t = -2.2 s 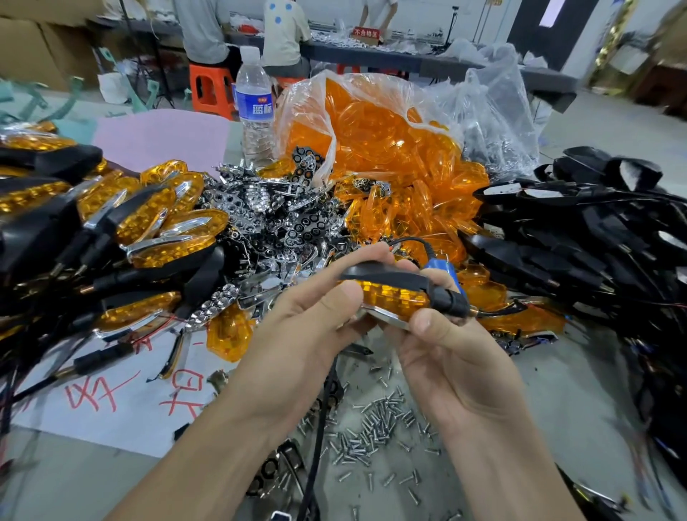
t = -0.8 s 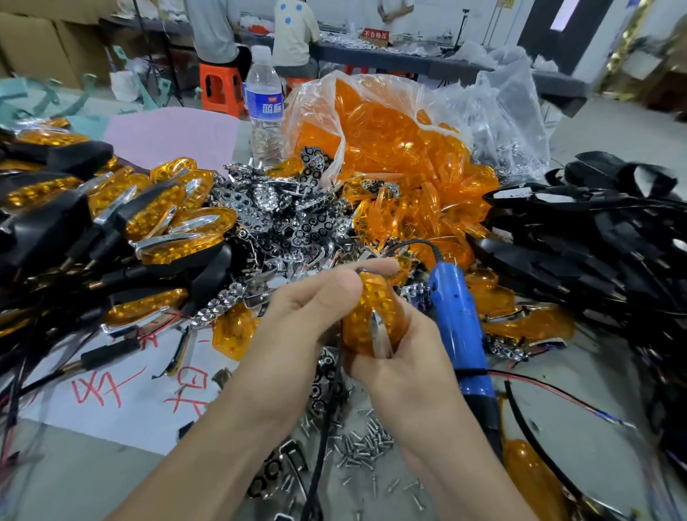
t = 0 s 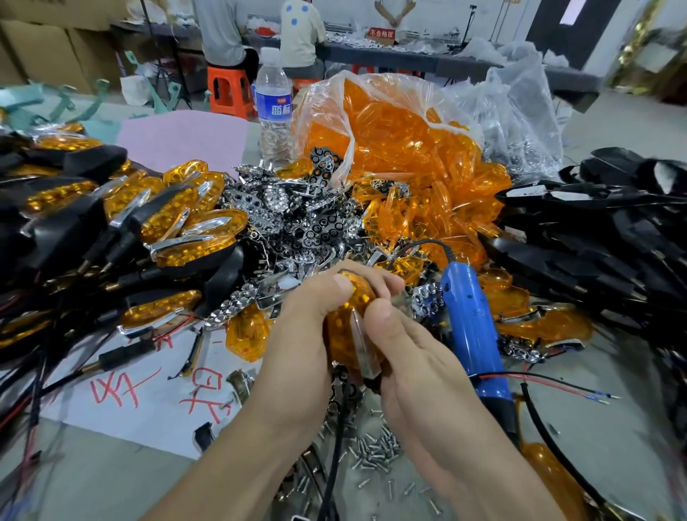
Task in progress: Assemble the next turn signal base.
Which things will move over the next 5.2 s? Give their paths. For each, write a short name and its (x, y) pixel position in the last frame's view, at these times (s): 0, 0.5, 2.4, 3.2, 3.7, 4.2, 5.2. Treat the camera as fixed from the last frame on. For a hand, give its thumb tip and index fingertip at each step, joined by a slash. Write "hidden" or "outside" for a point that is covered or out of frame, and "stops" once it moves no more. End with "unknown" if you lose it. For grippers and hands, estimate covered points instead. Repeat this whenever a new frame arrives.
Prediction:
black turn signal with amber lens and cable: (354, 328) (356, 338) (372, 302) (383, 309) (374, 308) (365, 300) (412, 308)
left hand: (351, 286)/(386, 301) (358, 290)/(382, 298) (394, 303)/(407, 279) (396, 298)/(405, 277) unknown
right hand: (357, 314)/(328, 298) (362, 308)/(346, 290) (384, 330)/(374, 269) (391, 349)/(389, 271) (375, 343)/(380, 274) (372, 334)/(374, 270) (381, 314)/(396, 281)

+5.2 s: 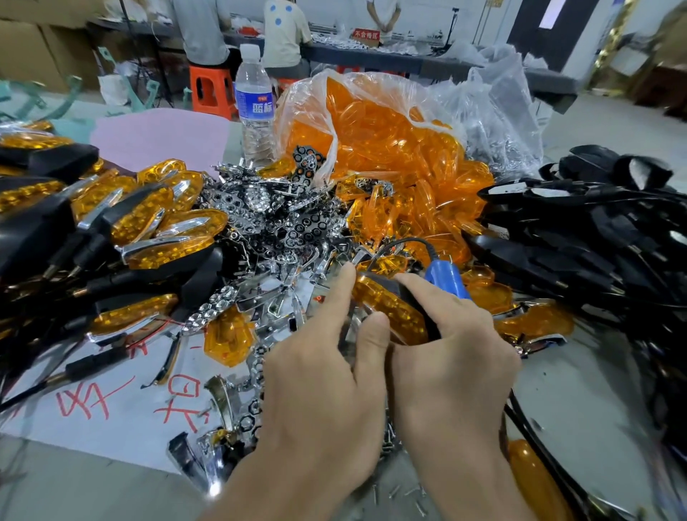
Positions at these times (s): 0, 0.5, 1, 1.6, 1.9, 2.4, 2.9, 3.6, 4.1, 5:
black turn signal with amber lens and cable: (394, 307) (360, 299) (304, 301) (323, 313) (330, 319) (333, 317) (343, 325) (357, 338) (344, 327) (303, 293)
blue electric screwdriver: (447, 281) (447, 281) (447, 281) (447, 281) (447, 281) (447, 281) (447, 281) (447, 281) (447, 281) (461, 340)
small silver screw: hidden hidden hidden hidden hidden (380, 314) hidden hidden hidden (320, 280)

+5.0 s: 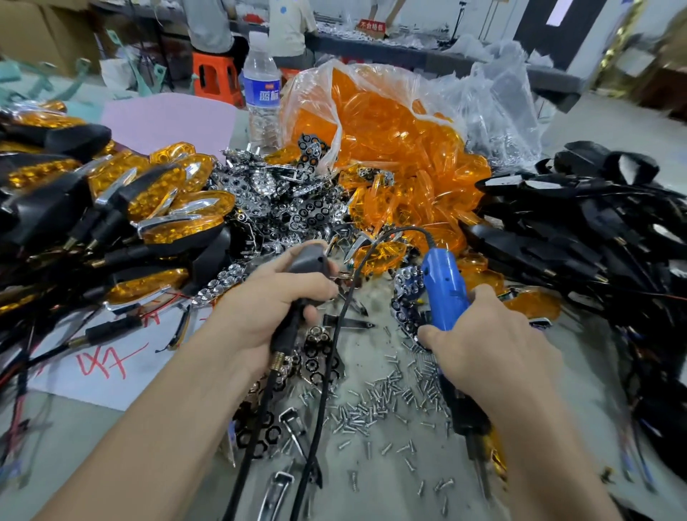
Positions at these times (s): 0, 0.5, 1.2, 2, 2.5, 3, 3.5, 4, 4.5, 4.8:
black turn signal with amber lens and cable: (306, 271) (291, 265) (294, 270) (300, 281) (298, 279) (285, 274) (267, 271) (318, 271) (343, 260) (349, 272)
blue electric screwdriver: (452, 317) (530, 234) (506, 257) (522, 242) (519, 252) (494, 279) (474, 278) (438, 309) (429, 280) (429, 280)
small silver screw: (322, 259) (306, 255) (310, 262) hidden hidden hidden hidden hidden hidden hidden
left hand: (334, 295)/(335, 256) (318, 291)/(322, 266) (320, 298)/(319, 255) (325, 310)/(327, 269) (320, 314)/(331, 283) (306, 305)/(317, 276) (262, 232)/(292, 226) (356, 293)/(334, 222) (353, 260)/(350, 217) (324, 244)/(341, 226)
right hand: (421, 318)/(471, 307) (491, 241)/(490, 224) (475, 256)/(486, 227) (440, 277)/(463, 222) (431, 285)/(461, 225) (422, 316)/(456, 246) (476, 249)/(465, 260) (416, 290)/(457, 273) (323, 312)/(326, 254) (358, 267)/(321, 278)

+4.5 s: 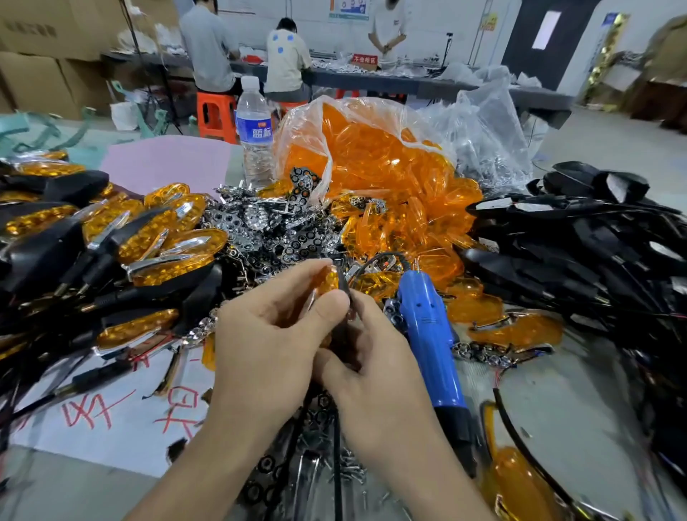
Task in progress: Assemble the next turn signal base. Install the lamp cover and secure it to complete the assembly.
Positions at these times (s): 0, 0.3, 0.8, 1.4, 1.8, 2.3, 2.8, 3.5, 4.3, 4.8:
black turn signal with amber lens and cable: (332, 295) (338, 307) (327, 323) (323, 330) (202, 200) (235, 220) stops
amber lens cover: hidden hidden hidden hidden hidden hidden hidden (353, 235) (295, 300) (292, 303)
left hand: (338, 297)/(333, 255) (309, 283)/(327, 262) (340, 312)/(319, 272) (266, 255)/(285, 258) (188, 270)/(193, 279) (245, 273)/(259, 290) (277, 303)/(288, 285) (301, 319)/(307, 288) (281, 287)/(297, 283) (276, 291)/(294, 252)
right hand: (310, 352)/(311, 292) (344, 304)/(307, 317) (314, 335)/(302, 315) (297, 332)/(314, 347) (176, 194)/(173, 201) (303, 274)/(302, 240) (331, 295)/(310, 283) (359, 251)/(370, 257) (354, 312)/(341, 328) (373, 334)/(374, 347)

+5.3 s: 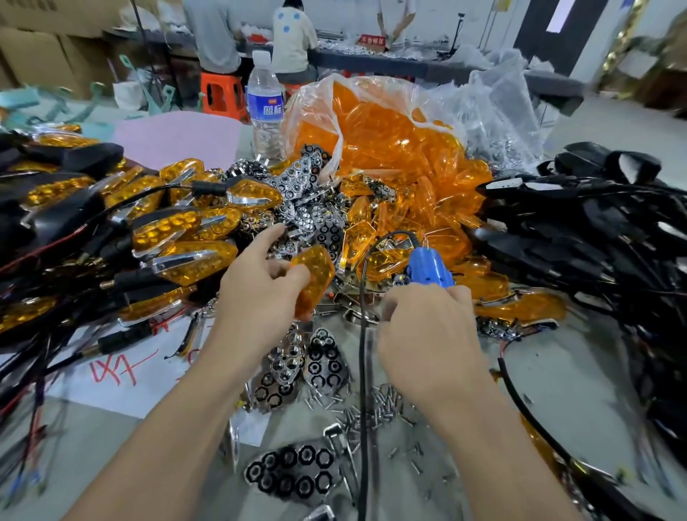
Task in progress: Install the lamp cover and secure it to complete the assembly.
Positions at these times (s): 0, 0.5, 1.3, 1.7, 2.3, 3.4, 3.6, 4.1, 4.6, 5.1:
amber lens cover: (311, 279) (321, 278) (323, 277) (339, 290) (338, 284) (334, 289) (340, 279) (338, 279) (337, 294) (330, 288)
chrome trim strip: hidden hidden (361, 291) (347, 291) (360, 290) (346, 294) (348, 290) (354, 277) stops
left hand: (301, 263)/(289, 221) (306, 307)/(346, 268) (336, 289)/(341, 272) (354, 308)/(354, 285) (342, 303)/(355, 289) (336, 300)/(364, 286) (338, 298)/(368, 279) (342, 283)/(362, 274) (342, 298)/(362, 284) (352, 273)/(350, 279)
right hand: (391, 318)/(380, 318) (371, 289)/(365, 294) (371, 306)/(370, 317) (362, 293)/(354, 285) (351, 314)/(361, 298) (338, 301)/(341, 301) (345, 301)/(354, 300) (352, 293)/(356, 285) (350, 299)/(352, 290) (342, 287)/(345, 263)

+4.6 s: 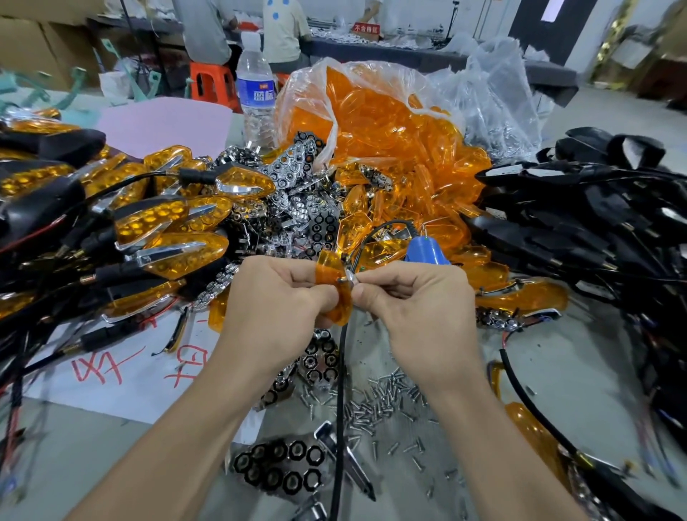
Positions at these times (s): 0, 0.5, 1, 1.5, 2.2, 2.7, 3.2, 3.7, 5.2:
amber lens cover: (333, 286) (326, 279) (334, 270) (343, 276) (339, 287) (332, 283) (319, 259) (324, 265) (368, 296)
chrome trim strip: (351, 277) (352, 273) (353, 269) (357, 267) (349, 272) (342, 274) (333, 267) (337, 267) (367, 301)
left hand: (338, 290)/(360, 275) (349, 263)/(347, 269) (345, 262)/(360, 262) (344, 277)/(368, 264) (336, 289)/(364, 277) (330, 283)/(359, 270) (320, 243)/(333, 250) (321, 249)/(330, 256) (358, 291)/(376, 270)
right hand: (347, 291)/(349, 281) (338, 278)/(342, 252) (354, 279)/(349, 279) (366, 271)/(357, 276) (358, 273)/(356, 286) (346, 279)/(342, 285) (347, 273)/(352, 259) (353, 267)/(338, 278) (521, 279)/(506, 264)

